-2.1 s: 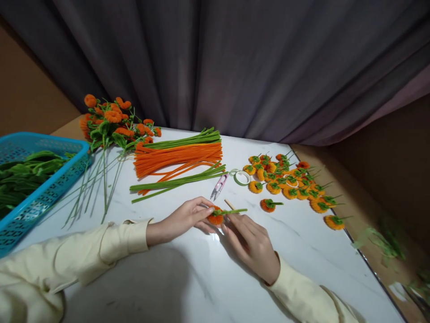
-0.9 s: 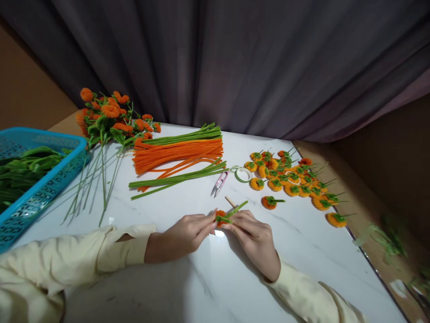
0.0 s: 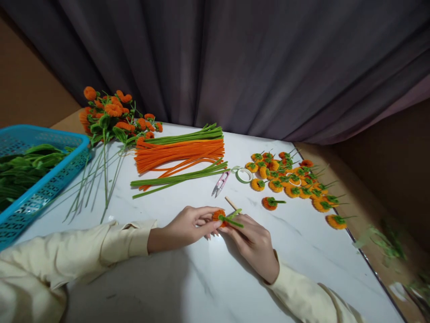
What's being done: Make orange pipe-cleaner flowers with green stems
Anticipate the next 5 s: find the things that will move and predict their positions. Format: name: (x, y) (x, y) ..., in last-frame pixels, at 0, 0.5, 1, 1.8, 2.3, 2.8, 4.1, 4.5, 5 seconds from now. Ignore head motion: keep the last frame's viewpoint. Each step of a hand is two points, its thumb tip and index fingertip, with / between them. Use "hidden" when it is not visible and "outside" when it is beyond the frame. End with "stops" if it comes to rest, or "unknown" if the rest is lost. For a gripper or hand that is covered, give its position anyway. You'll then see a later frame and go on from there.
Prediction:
orange pipe-cleaner flower with green stem: (221, 218) (219, 220) (219, 221) (218, 231) (218, 222) (222, 222) (218, 228) stops
left hand: (220, 223)/(225, 212) (220, 225)/(226, 216) (221, 219)/(225, 216) (221, 232)/(226, 230) (218, 219)/(227, 217) (223, 224)/(227, 219) stops
right hand: (227, 225)/(222, 226) (229, 232)/(226, 234) (231, 230)/(228, 229) (230, 233)/(230, 236) (246, 231)/(238, 232) (227, 231)/(229, 235) (243, 218)/(237, 220) (231, 232)/(223, 231) (233, 235)/(224, 236)

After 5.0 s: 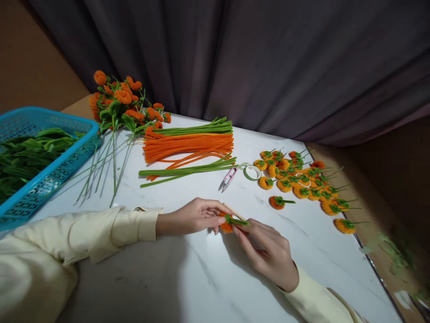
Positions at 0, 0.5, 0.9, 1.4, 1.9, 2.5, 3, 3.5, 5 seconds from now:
orange pipe-cleaner flower with green stem: (226, 223) (227, 224) (226, 231) (228, 228) (230, 219) (228, 219) (225, 226) (225, 224) (226, 219)
wooden stick: hidden hidden hidden (248, 215) (267, 229) (256, 227) (238, 232) (239, 225) hidden
left hand: (228, 220)/(236, 218) (229, 221)/(232, 219) (231, 230)/(228, 225) (229, 222)/(230, 219) (231, 221)/(233, 215) (229, 222)/(230, 216) (230, 223)/(230, 219) (230, 221)/(227, 219) (220, 221)/(225, 220)
right hand: (241, 231)/(233, 231) (242, 225)/(237, 223) (237, 223)/(231, 229) (250, 219)/(250, 218) (271, 234)/(261, 223) (257, 230)/(242, 216) (247, 234)/(232, 234) (252, 231)/(232, 231) (251, 234)/(238, 234)

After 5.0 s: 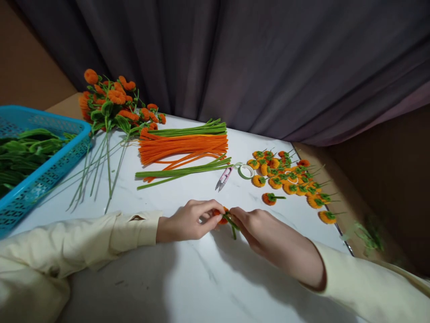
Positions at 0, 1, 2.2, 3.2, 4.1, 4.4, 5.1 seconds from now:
orange pipe-cleaner flower with green stem: (224, 216) (221, 213) (222, 227) (222, 221) (225, 211) (233, 220) (235, 224)
wooden stick: hidden (274, 246) (260, 255) (241, 229) (236, 207) (232, 214) (222, 232)
left hand: (219, 219)/(224, 217) (224, 227)/(230, 215) (225, 222)/(228, 223) (222, 218)/(222, 225) (229, 205)/(228, 211) (238, 214)/(237, 215) (243, 219)/(237, 218)
right hand: (248, 229)/(236, 230) (239, 221)/(225, 217) (233, 233)/(230, 240) (229, 223)/(228, 230) (245, 219)/(241, 212) (242, 227)/(240, 224) (245, 227)/(239, 227)

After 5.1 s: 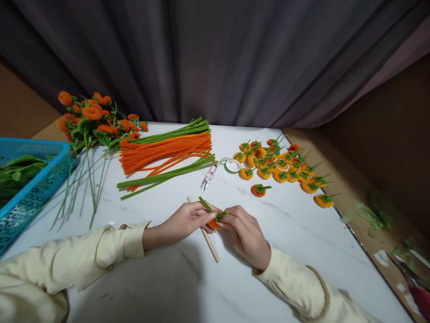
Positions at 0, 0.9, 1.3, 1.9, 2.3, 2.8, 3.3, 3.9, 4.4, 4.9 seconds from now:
orange pipe-cleaner flower with green stem: (215, 221) (214, 222) (215, 222) (215, 218) (215, 221) (212, 212) (214, 218) (212, 225) (217, 222) (221, 217)
left hand: (219, 215)/(221, 215) (215, 214)/(223, 217) (206, 223)/(225, 216) (204, 222)/(225, 216) (208, 224)/(224, 216) (210, 208)/(216, 205) (209, 218)/(218, 212) (219, 215)/(216, 216) (219, 212)/(225, 214) (212, 216)/(219, 224)
right hand: (226, 223)/(217, 224) (225, 223)/(222, 223) (219, 221)/(218, 224) (217, 222)/(218, 223) (222, 225)/(216, 232) (218, 213)/(218, 216) (209, 222)/(217, 224) (228, 242)/(220, 238) (237, 242)/(226, 236) (239, 218)/(225, 217)

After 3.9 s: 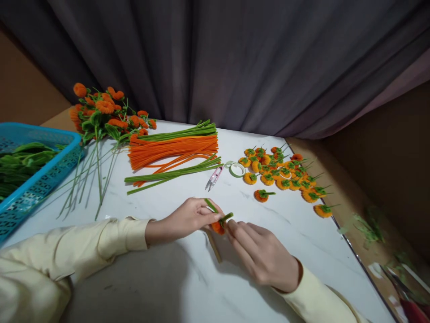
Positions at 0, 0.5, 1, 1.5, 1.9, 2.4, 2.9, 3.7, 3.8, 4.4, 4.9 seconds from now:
orange pipe-cleaner flower with green stem: (219, 225) (225, 223) (228, 219) (222, 229) (221, 232) (220, 236) (215, 244) (222, 223) (222, 219) (215, 207) (219, 215)
left hand: (227, 217)/(223, 218) (227, 214)/(232, 216) (221, 217)/(226, 225) unknown
right hand: (236, 243)/(226, 239) (244, 243)/(233, 237) (246, 221)/(234, 218) (240, 227)/(227, 229) (241, 230)/(227, 232) (243, 259)/(226, 252) (226, 274)/(215, 266) (248, 247)/(230, 231) (248, 240)/(231, 226) (230, 224)/(227, 217) (221, 225)/(225, 221)

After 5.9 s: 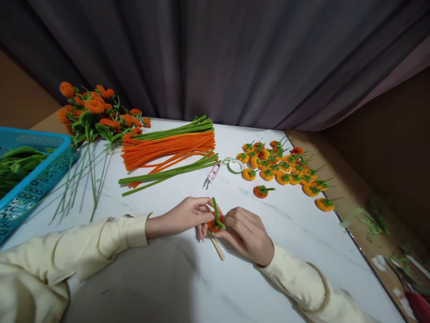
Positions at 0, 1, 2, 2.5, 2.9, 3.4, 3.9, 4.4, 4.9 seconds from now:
orange pipe-cleaner flower with green stem: (216, 222) (216, 220) (215, 219) (216, 217) (216, 215) (217, 209) (211, 200) stops
wooden stick: (212, 239) (212, 239) (212, 239) (212, 239) (212, 239) (212, 239) (210, 220) (243, 218) (229, 211)
left hand: (221, 215)/(218, 218) (219, 222)/(219, 215) (217, 230)/(221, 217) (216, 226)/(218, 219) (218, 223)/(218, 217) (216, 208)/(215, 202) (210, 204)/(211, 198) (210, 199)/(211, 195) (211, 203)/(213, 198)
right hand: (218, 233)/(221, 226) (234, 221)/(221, 216) (235, 227)/(225, 224) (234, 223)/(223, 224) (231, 218)/(224, 222) (235, 218)/(233, 213) (228, 229)/(212, 220) (254, 227)/(239, 218) (253, 217)/(233, 198)

